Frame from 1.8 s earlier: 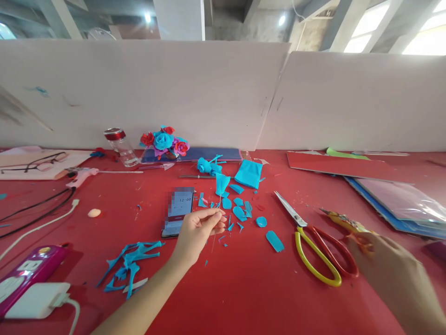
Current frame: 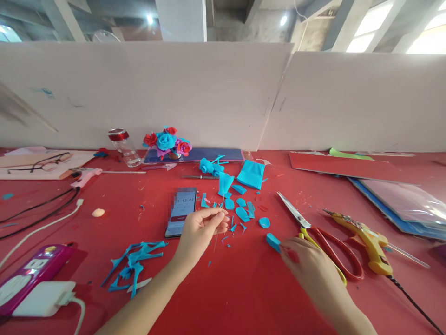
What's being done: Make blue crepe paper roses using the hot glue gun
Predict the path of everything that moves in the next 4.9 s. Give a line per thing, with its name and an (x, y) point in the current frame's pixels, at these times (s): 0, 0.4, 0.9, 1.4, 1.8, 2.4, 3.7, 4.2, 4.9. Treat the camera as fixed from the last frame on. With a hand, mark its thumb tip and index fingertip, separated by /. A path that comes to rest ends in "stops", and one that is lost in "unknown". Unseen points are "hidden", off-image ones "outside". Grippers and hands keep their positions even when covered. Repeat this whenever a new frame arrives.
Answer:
blue paper rose on a stick: (225, 183) (234, 188) (242, 193) (244, 196) (246, 196) (246, 196) (251, 197) stops
blue crepe paper petal: (273, 242) (284, 233) (265, 213) (246, 202) (245, 201) (245, 201) hidden hidden hidden
left hand: (226, 212)/(227, 214) (233, 219)/(235, 221) (238, 224)/(241, 228) (238, 225)/(241, 232) (237, 226)/(240, 230) (237, 226)/(241, 231) (230, 227)/(237, 223) (231, 226)/(237, 225) (242, 229)/(247, 234)
right hand: (284, 247)/(281, 253) (289, 237)/(287, 238) (262, 212)/(263, 220) (243, 205)/(249, 212) (245, 203)/(251, 210) (250, 203)/(251, 208) (244, 205)/(251, 226) (246, 205)/(253, 226) (249, 212)/(253, 228)

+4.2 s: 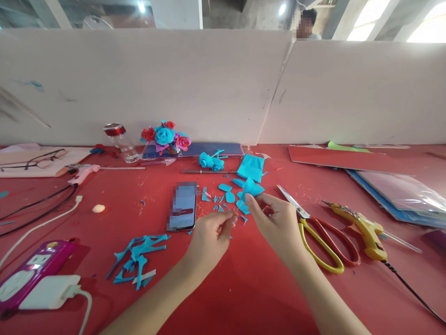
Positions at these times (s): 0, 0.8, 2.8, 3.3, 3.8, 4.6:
yellow hot glue gun: (365, 228) (365, 228) (396, 238) (355, 243) (316, 247) (318, 256)
blue paper rose on a stick: (253, 189) (254, 191) (271, 214) (265, 213) stops
left hand: (233, 218)/(239, 217) (244, 221)/(249, 225) (232, 225)/(243, 222) (226, 229)/(238, 221) (224, 232)/(238, 221) (227, 229)/(238, 224)
right hand: (248, 196)/(255, 217) (252, 203)/(256, 219) (355, 234)/(355, 237) unknown

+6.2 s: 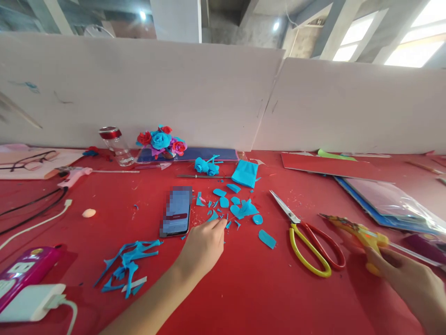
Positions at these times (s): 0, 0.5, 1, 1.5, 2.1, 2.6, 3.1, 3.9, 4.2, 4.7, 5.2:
blue crepe paper petal: (267, 239) (264, 237) (268, 243) (269, 259) (271, 255) (267, 265) (258, 272) (265, 268) (265, 267) (262, 266) (262, 264)

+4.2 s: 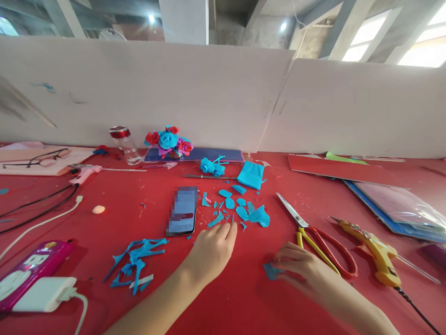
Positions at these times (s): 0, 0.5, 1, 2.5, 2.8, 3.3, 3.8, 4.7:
blue crepe paper petal: (272, 271) (270, 269) (269, 268) (258, 218) (259, 218) (260, 219) hidden hidden
right hand: (279, 270)/(273, 277) (276, 267)/(276, 277) (272, 264)/(274, 277) (270, 219)/(268, 231) (267, 219)/(265, 228) (272, 219)/(261, 223) (269, 220)/(266, 227) (267, 223)/(267, 233)

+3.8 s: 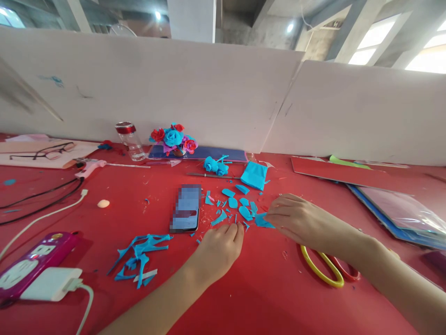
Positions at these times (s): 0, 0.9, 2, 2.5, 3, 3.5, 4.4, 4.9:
left hand: (229, 235)/(241, 227) (228, 236)/(240, 227) (228, 237)/(240, 229) (227, 237)/(239, 234) (228, 236)/(237, 237) (226, 239)/(240, 227) (227, 240)/(241, 227) (233, 232)/(244, 228)
right hand: (274, 220)/(270, 227) (272, 223)/(271, 233) (271, 231)/(262, 231) (269, 222)/(261, 224) (280, 226)/(269, 221) (269, 223)/(261, 225) (263, 223)/(259, 229) (296, 212)/(294, 213)

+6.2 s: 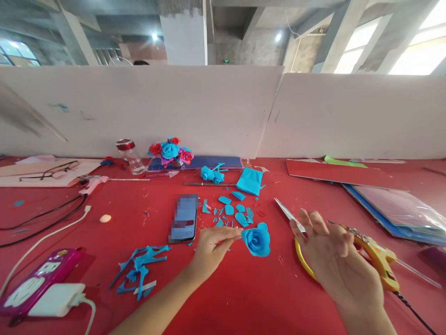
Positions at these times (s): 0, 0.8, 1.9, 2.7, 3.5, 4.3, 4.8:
blue paper rose on a stick: (256, 240) (262, 247) (252, 246) (264, 256) (266, 215) (260, 227) (259, 217)
left hand: (237, 234)/(246, 237) (238, 239)/(248, 240) (237, 237)/(247, 242) (243, 238)/(248, 235) (209, 214)/(212, 213) (245, 249)/(250, 244) (245, 244)/(249, 249)
right hand: (340, 230)/(335, 254) (286, 249)/(279, 257) (249, 245)/(238, 230) (245, 240)/(242, 245) (250, 232)/(255, 240) (248, 238)/(248, 242) (247, 238)/(244, 242)

